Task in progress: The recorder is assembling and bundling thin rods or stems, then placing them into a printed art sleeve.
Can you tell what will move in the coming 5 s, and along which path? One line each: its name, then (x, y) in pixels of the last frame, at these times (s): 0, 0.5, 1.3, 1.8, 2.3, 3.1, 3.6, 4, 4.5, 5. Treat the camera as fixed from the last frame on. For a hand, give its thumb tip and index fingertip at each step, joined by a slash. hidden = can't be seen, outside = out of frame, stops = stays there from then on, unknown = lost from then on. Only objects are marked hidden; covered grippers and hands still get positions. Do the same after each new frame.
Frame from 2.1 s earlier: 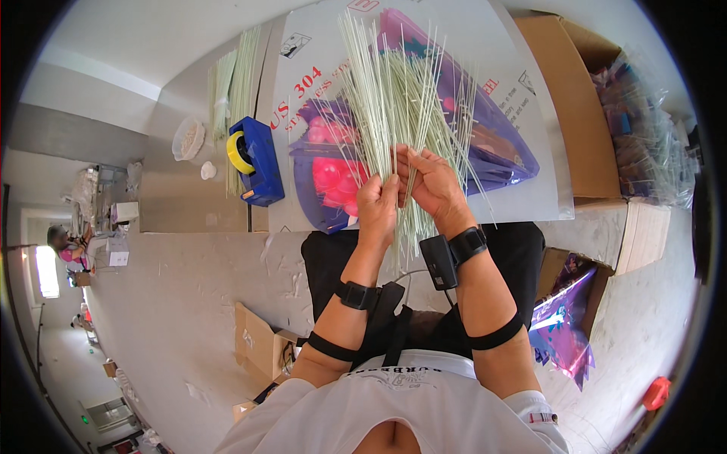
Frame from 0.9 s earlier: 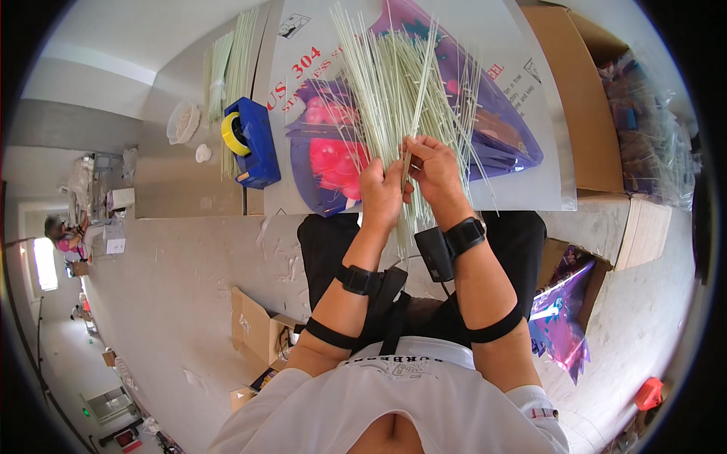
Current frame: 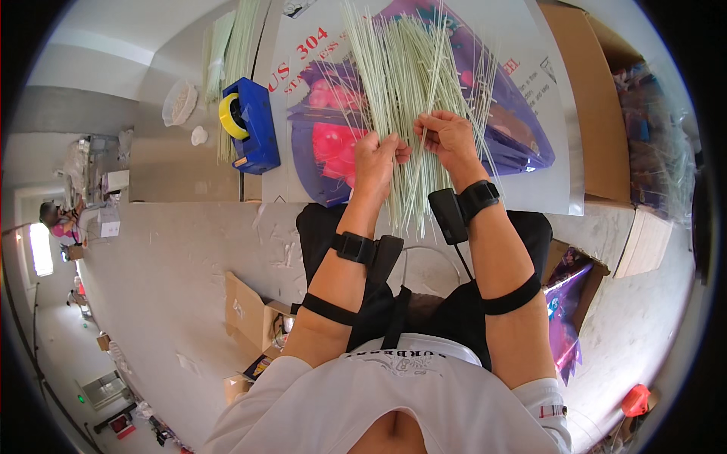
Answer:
small bundle of pale green rods: (375, 91) (377, 90) (375, 92) (372, 90) (372, 92) (391, 101) (385, 103) (403, 105) (402, 103) (407, 112)
left hand: (394, 134)/(399, 140) (399, 136)/(400, 147) (398, 138)/(402, 148) (395, 138)/(401, 148) (394, 139)/(400, 150) (399, 143)/(409, 159) (395, 156)/(404, 172) (406, 165)/(413, 183) (407, 171)/(417, 187) (413, 178)/(424, 194)
right hand: (423, 113)/(425, 117) (422, 112)/(419, 115) (428, 116)/(425, 121) (426, 120)/(428, 119) (432, 114)/(434, 119) (387, 126)/(384, 136) (377, 131)/(374, 139) (387, 114)/(380, 123) (397, 125)/(382, 128) (403, 130)/(389, 143)

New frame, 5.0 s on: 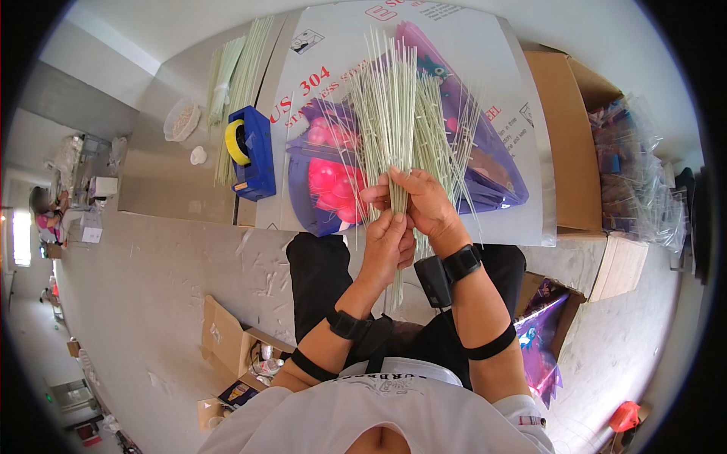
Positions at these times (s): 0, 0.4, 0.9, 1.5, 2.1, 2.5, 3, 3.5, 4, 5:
small bundle of pale green rods: (399, 153) (365, 147) (379, 120) (513, 71) (522, 110) (514, 92) (504, 77) (512, 91) (517, 106) (511, 94)
large bundle of pale green rods with white connectors: (429, 148) (429, 148) (429, 148) (429, 148) (429, 148) (429, 148) (429, 148) (429, 148) (429, 148) (412, 133)
left hand: (400, 212)/(409, 227) (385, 193)/(396, 203) (411, 174)/(421, 183) (396, 174)/(402, 176) (371, 169)/(377, 171) (365, 180)/(371, 184) (359, 178)/(364, 180) (361, 179)/(366, 180) (361, 178)/(365, 180) (360, 157)/(355, 157)
right hand: (394, 169)/(381, 180) (399, 198)/(388, 195) (420, 221)/(426, 230) (528, 119)/(529, 126) (534, 165)/(539, 168) (522, 135)/(528, 140) (519, 113)/(523, 119) (526, 141)/(530, 146) (528, 160)/(536, 163) (454, 146)/(451, 142)

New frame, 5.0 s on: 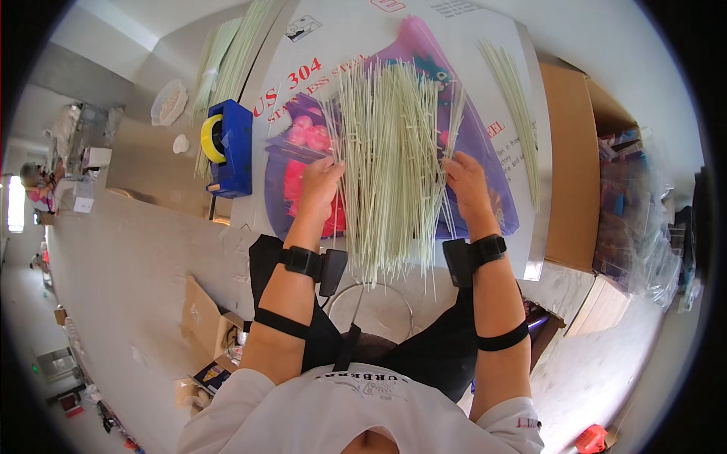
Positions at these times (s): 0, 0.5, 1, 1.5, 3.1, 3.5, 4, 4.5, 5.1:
large bundle of pale green rods with white connectors: (389, 159) (386, 155) (389, 160) (388, 160) (378, 154) (381, 154) (382, 148) (440, 109) (457, 81)
left hand: (342, 162)/(339, 159) (369, 168)/(371, 159) (358, 191)/(363, 192) (377, 173)/(386, 180) (400, 194)/(395, 189) (404, 199)/(397, 189) (401, 202)/(392, 187) (461, 157)/(450, 142) (477, 108)/(466, 101)
right hand: (446, 161)/(444, 154) (409, 159)/(411, 139) (448, 205)/(444, 203) (398, 173)/(401, 196) (367, 236)/(385, 196) (368, 251)/(402, 203) (359, 254)/(402, 204) (432, 214)/(462, 153) (495, 179)/(506, 160)

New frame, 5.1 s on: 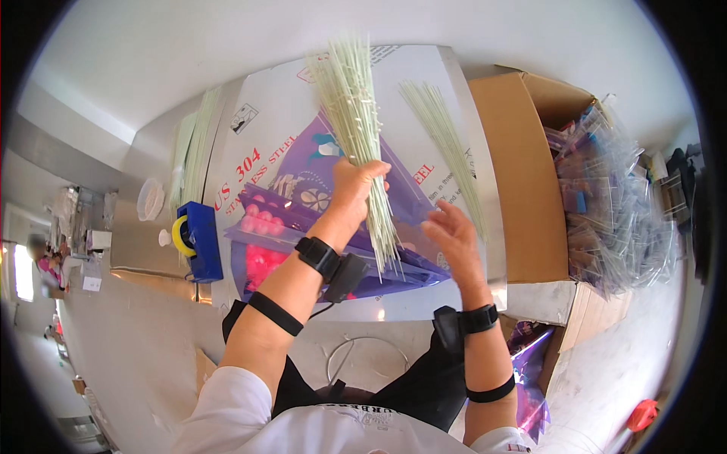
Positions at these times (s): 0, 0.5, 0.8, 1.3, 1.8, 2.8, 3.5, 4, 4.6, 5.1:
large bundle of pale green rods with white connectors: (361, 148) (405, 108) (418, 90) (426, 91) (427, 85) (428, 91) (425, 90) (431, 88) stops
left hand: (388, 166)/(379, 162) (420, 104)/(411, 103) (443, 90)/(433, 91) (446, 88)/(434, 94) (446, 83)/(431, 90) (433, 102)/(429, 104) (429, 103)/(430, 100) (419, 106)/(419, 107) (299, 259)/(303, 253) (281, 303)/(278, 291)
right hand: (423, 229)/(440, 203) (459, 199)/(469, 187) (460, 211)/(465, 197) (462, 213)/(470, 197) (469, 136)/(468, 109) (473, 93)/(488, 84) (455, 82)/(470, 72) (457, 90)/(466, 83) (484, 234)/(483, 228) (415, 305)/(422, 291)

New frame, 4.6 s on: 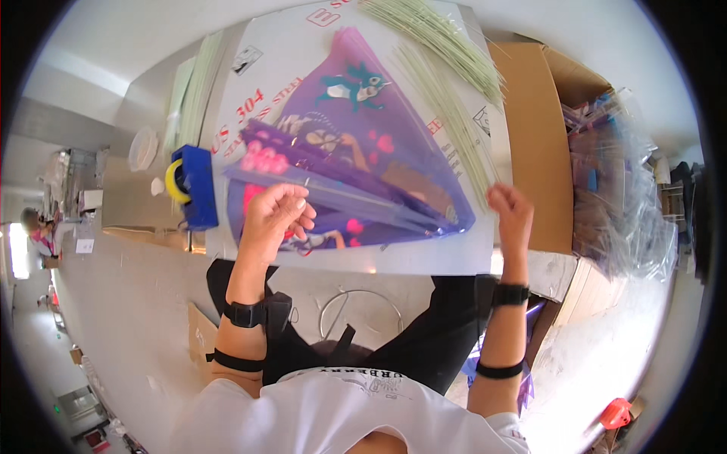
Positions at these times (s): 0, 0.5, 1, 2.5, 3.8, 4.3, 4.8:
stack of purple princess-print sheets: (350, 157) (350, 157) (347, 165) (357, 183) (358, 193) (357, 193) (349, 188)
left hand: (304, 201)/(308, 196) (280, 251)/(278, 237) (310, 171)/(336, 145) (344, 300)/(347, 286) (345, 259)/(328, 217) (340, 262)/(325, 221) (313, 245)/(299, 209)
right hand: (494, 193)/(492, 187) (419, 258)/(427, 244) (406, 228)/(419, 199) (381, 267)/(382, 263) (408, 271)/(411, 271) (418, 270)/(442, 237) (424, 246)/(446, 215)

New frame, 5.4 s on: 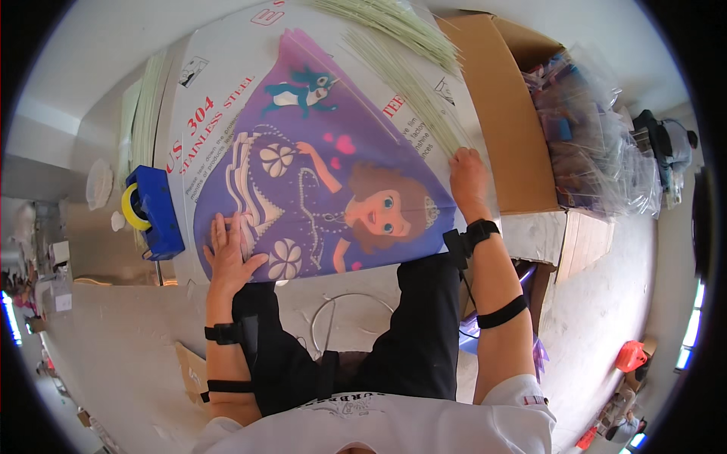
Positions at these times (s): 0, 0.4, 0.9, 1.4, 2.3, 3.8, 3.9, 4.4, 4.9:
single thin pale rod: hidden (401, 130) (325, 212) (336, 215) (334, 197) (361, 224) stops
left hand: (263, 260)/(235, 215) (252, 243)/(236, 212) (293, 224)/(294, 211) (336, 216)/(337, 214) (324, 198)/(324, 198) (344, 225)/(345, 223) (346, 226)/(346, 225) stops
right hand: (453, 160)/(458, 160) (453, 181)/(457, 182) (441, 214)/(442, 215) (439, 205)/(436, 205) (370, 236)/(386, 198) (461, 219)/(458, 219) (462, 221)/(459, 220) (464, 221)/(460, 220) (469, 239)/(467, 240)

